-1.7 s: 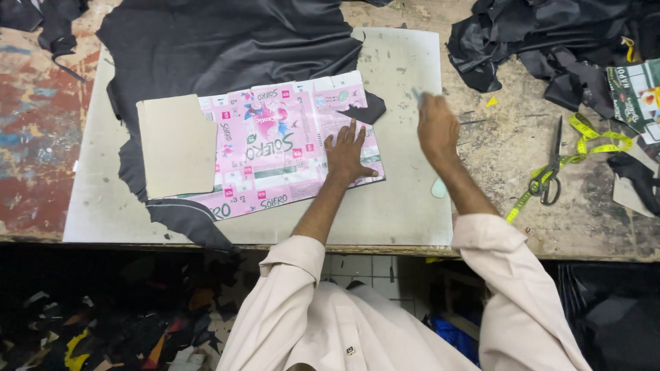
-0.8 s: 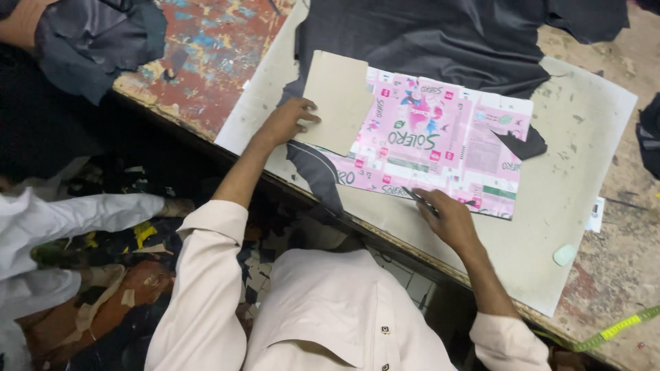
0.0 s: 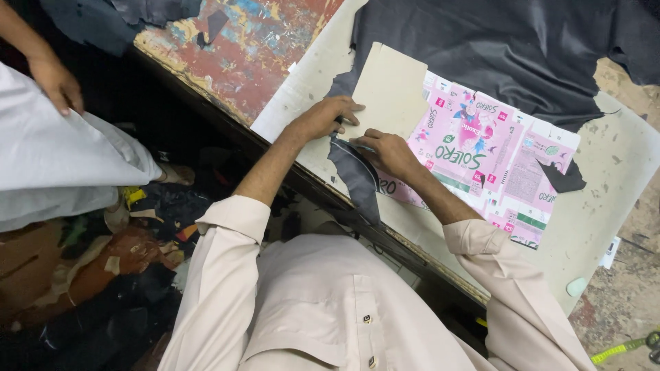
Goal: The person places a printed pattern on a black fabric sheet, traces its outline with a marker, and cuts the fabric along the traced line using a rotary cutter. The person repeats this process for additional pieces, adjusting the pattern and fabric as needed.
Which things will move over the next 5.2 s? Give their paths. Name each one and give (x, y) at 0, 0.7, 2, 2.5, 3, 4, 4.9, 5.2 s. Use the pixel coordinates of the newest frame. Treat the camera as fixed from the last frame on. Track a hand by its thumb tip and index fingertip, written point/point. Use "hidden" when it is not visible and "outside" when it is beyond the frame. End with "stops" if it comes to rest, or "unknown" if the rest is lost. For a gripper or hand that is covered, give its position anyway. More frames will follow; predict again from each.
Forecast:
teal utility knife: (358, 147) (373, 156) (368, 195) (565, 286) stops
left hand: (341, 132)/(361, 122) (343, 134)/(367, 121) (357, 139)/(365, 125) (403, 176)/(396, 123) (409, 178)/(405, 126) (407, 167)/(397, 128) (408, 165)/(397, 122) (410, 167)/(401, 124)
right hand: (361, 155)/(354, 143) (383, 169)/(376, 156) (383, 222)/(376, 194) (522, 234)/(562, 223) (554, 154)/(594, 138) (355, 93)/(358, 53) (338, 135)/(301, 113) (345, 91)/(316, 58)

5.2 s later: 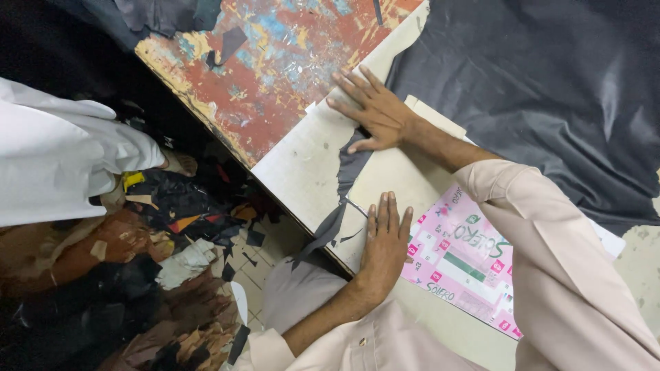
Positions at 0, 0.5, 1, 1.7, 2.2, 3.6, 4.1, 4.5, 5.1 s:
pink printed cardboard pattern with beige back: (469, 227) (469, 227) (469, 227) (455, 233) (391, 231) (553, 271) (454, 245) (464, 255) (469, 264)
left hand: (407, 258)/(405, 210) (410, 263)/(410, 213) (397, 274)/(403, 227) (392, 264)/(401, 215) (392, 267)/(397, 218) (574, 353)/(597, 355) (633, 298)/(648, 281) (535, 326)/(575, 312) outside/(441, 340)
right hand: (347, 164)/(320, 121) (341, 149)/(336, 99) (557, 257)/(610, 239) (539, 362)/(583, 355) outside outside outside outside outside/(466, 323)

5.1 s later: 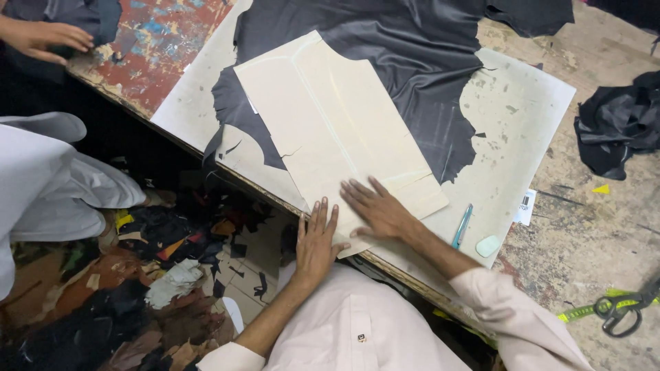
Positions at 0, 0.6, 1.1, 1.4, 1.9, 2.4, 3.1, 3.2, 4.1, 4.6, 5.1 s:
small black leather scrap: hidden (650, 151) (647, 135) outside (440, 230) (437, 221) (363, 222) (379, 214) (376, 186) (307, 93) (353, 146)
left hand: (349, 244)/(334, 203) (342, 252)/(326, 226) (354, 249)/(329, 225) (350, 224)/(333, 197) (405, 208)/(407, 188) (413, 214)/(418, 204) (347, 205)/(343, 199) (356, 213)/(356, 209) (342, 189)/(306, 138) (342, 191)/(307, 140) (344, 193)/(309, 143)
right hand: (350, 226)/(346, 179) (424, 135)/(433, 110) (623, 147)/(632, 132) (620, 120)/(634, 111) (449, 228)/(464, 189) (464, 243)/(460, 192) (386, 249)/(385, 233) (389, 238)/(385, 227) (383, 197)/(380, 190) (312, 100)/(309, 95) (359, 160)/(358, 154)

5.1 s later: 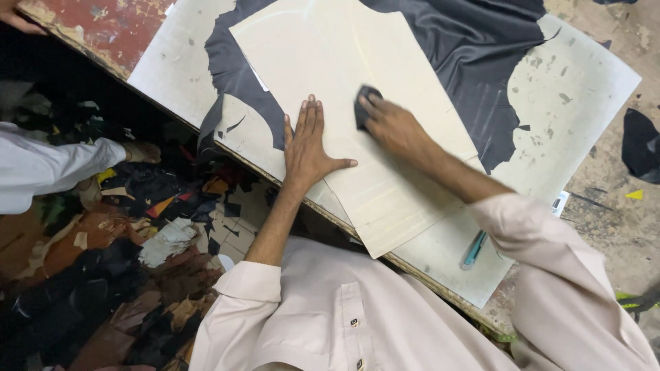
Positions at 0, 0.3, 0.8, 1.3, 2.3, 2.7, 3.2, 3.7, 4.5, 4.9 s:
pale green tailor's chalk: (510, 239) (510, 239) (507, 246) (472, 239) (416, 198) (403, 173) (382, 139) (366, 112) (335, 65) (316, 36)
small black leather scrap: (366, 106) (427, 226) outside stops
right hand: (376, 127)/(374, 120) (440, 245)/(429, 236) (530, 262)/(529, 234) (477, 249)/(481, 236) (419, 210)/(417, 190) (405, 186)/(404, 164) (385, 152)/(384, 130) (370, 126)/(368, 103) (340, 77)/(338, 54) (321, 50)/(318, 25)

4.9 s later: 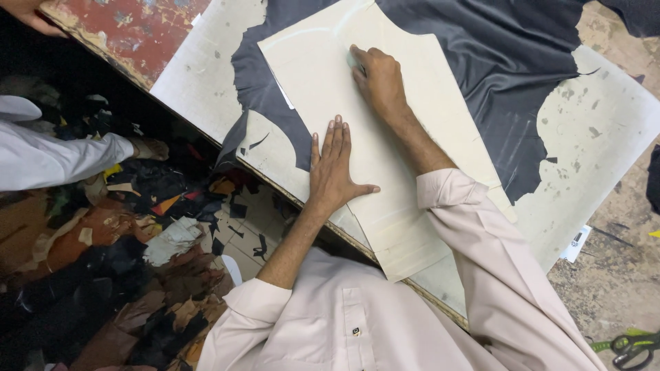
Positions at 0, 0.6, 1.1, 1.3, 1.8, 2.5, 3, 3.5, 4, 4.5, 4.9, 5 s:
pink printed cardboard pattern with beige back: (382, 136) (382, 136) (403, 148) (416, 149) (421, 138) (355, 111) (278, 167) (356, 116) (367, 120) (359, 114) stops
pale green tailor's chalk: (353, 59) (340, 21) (600, 244) (602, 250) stops
left hand: (379, 194)/(343, 126) (379, 192)/(343, 126) (353, 147)/(304, 132) (361, 147)/(306, 124) (358, 131)/(360, 133) (273, 118)/(291, 111) (121, 93)/(92, 47) (287, 66)/(292, 24) (210, 77)/(155, 43) (208, 73)/(170, 40) (230, 93)/(220, 79) (243, 99)/(234, 88)
right hand: (355, 71)/(354, 46) (345, 23)/outside (581, 248)/(626, 240) (505, 272)/(545, 233) (455, 262)/(488, 199) (393, 230)/(417, 185) (459, 246)/(470, 231) (515, 181)/(517, 174) (510, 181)/(512, 177) (513, 187)/(539, 179) (479, 245)/(510, 229) (477, 245)/(502, 231)

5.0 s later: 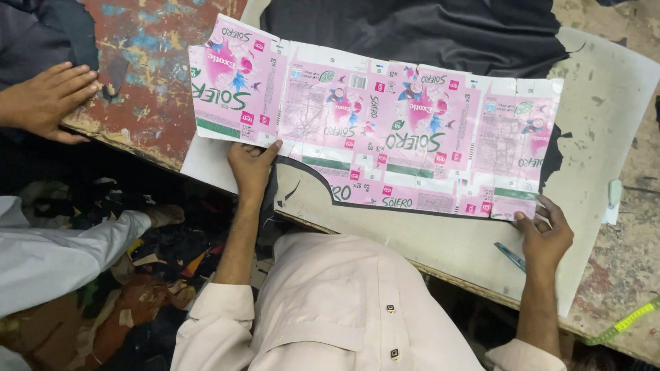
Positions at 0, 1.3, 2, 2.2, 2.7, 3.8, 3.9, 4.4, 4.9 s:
pink printed cardboard pattern with beige back: (373, 126) (364, 117) (370, 115) (378, 109) (378, 109) (382, 120) (382, 121) (367, 118) (367, 118)
left hand: (277, 143)/(266, 135) (284, 143)/(270, 130) (292, 141)/(282, 126) (294, 145)/(284, 130) (291, 150)/(282, 135) (329, 166)/(317, 139) (333, 170)/(316, 136) (351, 180)/(322, 141) (362, 183)/(331, 144)
right hand: (520, 216)/(539, 198) (516, 208)/(537, 197) (535, 214)/(550, 202) (533, 215)/(545, 205) (542, 213)/(555, 206) (509, 197)/(527, 186) (510, 198)/(528, 185) (480, 173)/(511, 147) (498, 98)/(536, 70)

